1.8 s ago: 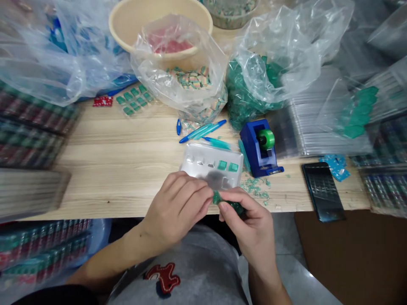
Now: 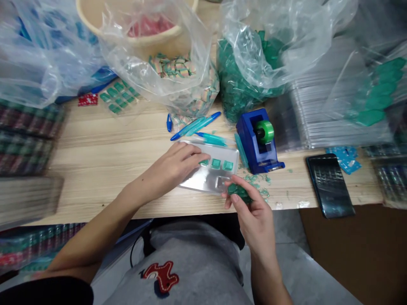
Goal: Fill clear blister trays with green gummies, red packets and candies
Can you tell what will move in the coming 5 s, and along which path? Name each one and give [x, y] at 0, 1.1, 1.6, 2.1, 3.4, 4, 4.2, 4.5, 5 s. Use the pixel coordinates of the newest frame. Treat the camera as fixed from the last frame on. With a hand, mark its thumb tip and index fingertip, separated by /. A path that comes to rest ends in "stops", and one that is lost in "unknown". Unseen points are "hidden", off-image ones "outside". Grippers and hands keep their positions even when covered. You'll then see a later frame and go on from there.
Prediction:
handful of green gummies: [239, 193] [231, 200] [231, 199] [219, 206] [240, 199] [242, 195] [233, 198] [219, 202] [206, 210]
green gummy: hidden hidden [218, 193] [209, 205] hidden hidden hidden [191, 158] [191, 158]
left hand: [199, 165]/[210, 159] [215, 203]/[218, 198] [208, 196]/[211, 199] [198, 204]/[210, 196] [204, 168]/[208, 155] [206, 165]/[208, 158] [205, 179]/[217, 164] [208, 204]/[217, 191] [203, 214]/[198, 213]
right hand: [230, 192]/[234, 177] [218, 199]/[220, 191] [217, 199]/[222, 188] [212, 200]/[204, 198] [227, 196]/[228, 185] [233, 192]/[237, 182] [222, 194]/[225, 182] [207, 201]/[219, 176] [212, 210]/[199, 200]

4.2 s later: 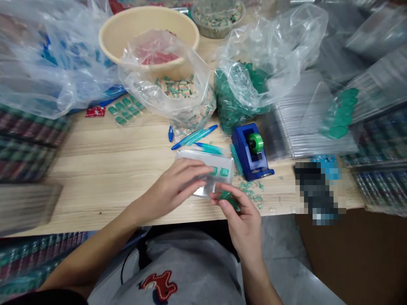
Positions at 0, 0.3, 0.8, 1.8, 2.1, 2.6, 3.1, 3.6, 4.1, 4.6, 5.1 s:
handful of green gummies: [230, 200] [217, 203] [206, 211] [201, 221] [197, 218] [186, 211] [188, 217] [193, 216] [197, 215] [204, 218] [209, 214]
green gummy: hidden hidden hidden [192, 223] [184, 219] [167, 211] [171, 219] [172, 217] [172, 210] [180, 204] [170, 185]
left hand: [205, 183]/[215, 170] [207, 206]/[216, 193] [203, 215]/[198, 213] [193, 219]/[183, 221] [178, 211]/[179, 208] [159, 200]/[160, 198] [160, 211]/[159, 210] [164, 219]/[170, 202] [162, 207]/[164, 202] [173, 209]/[180, 199] [171, 188]/[175, 179]
right hand: [220, 197]/[222, 186] [207, 202]/[217, 179] [210, 211]/[200, 200] [193, 226]/[202, 227] [186, 221]/[197, 224] [172, 209]/[181, 214] [178, 212]/[188, 219] [177, 208]/[186, 211] [181, 209]/[185, 197] [187, 206]/[192, 189] [195, 202]/[197, 184]

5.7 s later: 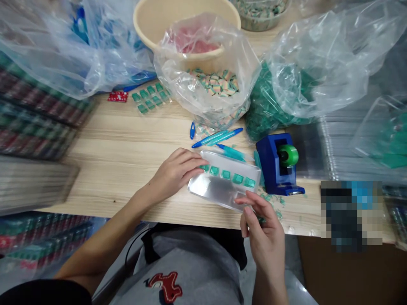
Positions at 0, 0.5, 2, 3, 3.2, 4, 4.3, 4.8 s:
clear blister tray: [224, 180] [224, 180] [224, 180] [224, 180] [224, 180] [224, 180] [224, 180] [229, 194]
handful of green gummies: [259, 220] [258, 220] [258, 214] [269, 254] [262, 253] [253, 259] [247, 262] [243, 255]
left hand: [204, 171]/[210, 163] [203, 170]/[206, 163] [225, 178]/[230, 169] [204, 191]/[197, 197] [204, 191]/[199, 196] [220, 200]/[214, 204] [219, 196]/[216, 199] [222, 204]/[218, 206]
right hand: [246, 204]/[244, 192] [244, 205]/[242, 196] [253, 217]/[250, 198] [257, 239]/[252, 230] [247, 238]/[243, 229] [240, 247]/[235, 236] [234, 250]/[228, 239] [229, 243]/[217, 228]

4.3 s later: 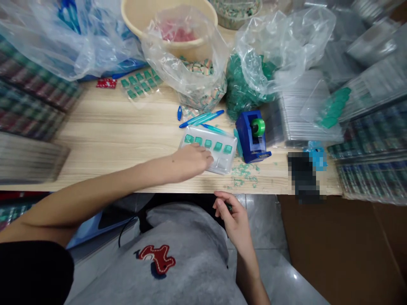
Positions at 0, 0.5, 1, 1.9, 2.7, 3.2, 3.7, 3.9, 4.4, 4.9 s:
clear blister tray: [208, 150] [210, 150] [211, 153] [202, 176] [227, 181] [230, 208] [230, 225] [225, 202] [213, 188] [213, 185]
handful of green gummies: [228, 208] [224, 198] [219, 187] [211, 212] [208, 206] [209, 213] [210, 218] [210, 220] [215, 222] [215, 221]
green gummy: [208, 143] [209, 137] [209, 148] [200, 161] [214, 160] [205, 183] [209, 206] [209, 181] [209, 175] [209, 175]
green gummy: [198, 141] [199, 132] [195, 140] [184, 160] [201, 157] [200, 168] [198, 182] [198, 175] [196, 177] [200, 170]
green gummy: [189, 139] [190, 131] [184, 140] [170, 163] hidden hidden hidden hidden [183, 171] [186, 166]
left hand: [205, 162]/[203, 166] [205, 155]/[202, 161] [196, 159]/[205, 159] [191, 149]/[206, 160] [202, 168]/[212, 152] [207, 189]/[222, 171] [205, 203]/[215, 196] [209, 188]/[214, 179] [205, 174]/[217, 172] [205, 176]/[215, 176]
right hand: [217, 199]/[213, 195] [211, 182]/[202, 180] [218, 171]/[208, 163] [216, 193]/[194, 175] [195, 205]/[209, 165] [199, 217]/[190, 201] unknown

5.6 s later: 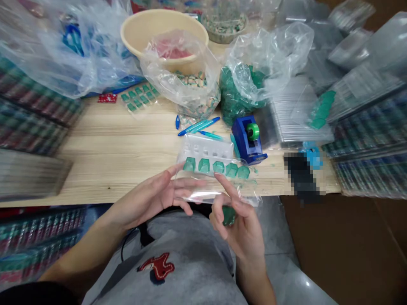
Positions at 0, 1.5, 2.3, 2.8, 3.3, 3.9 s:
clear blister tray: [216, 180] outside [215, 129] [167, 133] [135, 95] [135, 95]
handful of green gummies: [228, 214] [229, 227] [230, 203] [234, 199] [222, 196] [209, 191]
green gummy: [219, 167] hidden [215, 135] [159, 124] hidden hidden
green gummy: [204, 165] hidden [195, 132] [146, 127] hidden hidden
green gummy: [189, 164] hidden [175, 131] [133, 131] hidden hidden
left hand: [173, 169]/[195, 168] outside [181, 139]/[182, 139] [144, 142]/[142, 142] unknown
right hand: [229, 195]/[213, 175] [230, 208]/[216, 192] [226, 204]/[225, 192] [228, 199]/[228, 192] [220, 197]/[222, 188] [201, 201]/[210, 187]

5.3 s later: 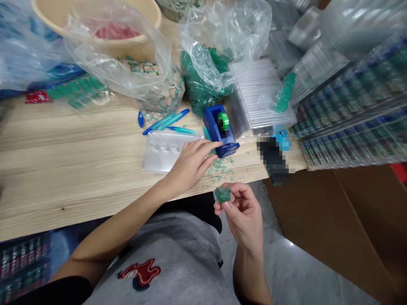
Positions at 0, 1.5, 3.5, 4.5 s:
handful of green gummies: [223, 195] [195, 148] hidden hidden
handful of green gummies: hidden hidden [224, 16] [185, 143]
left hand: [219, 158]/[222, 155] [173, 167]/[178, 165] [220, 32]/[236, 22] [183, 138]/[192, 136]
right hand: [222, 201]/[229, 191] [195, 150]/[189, 145] [225, 110]/[207, 109] [189, 117]/[179, 125]

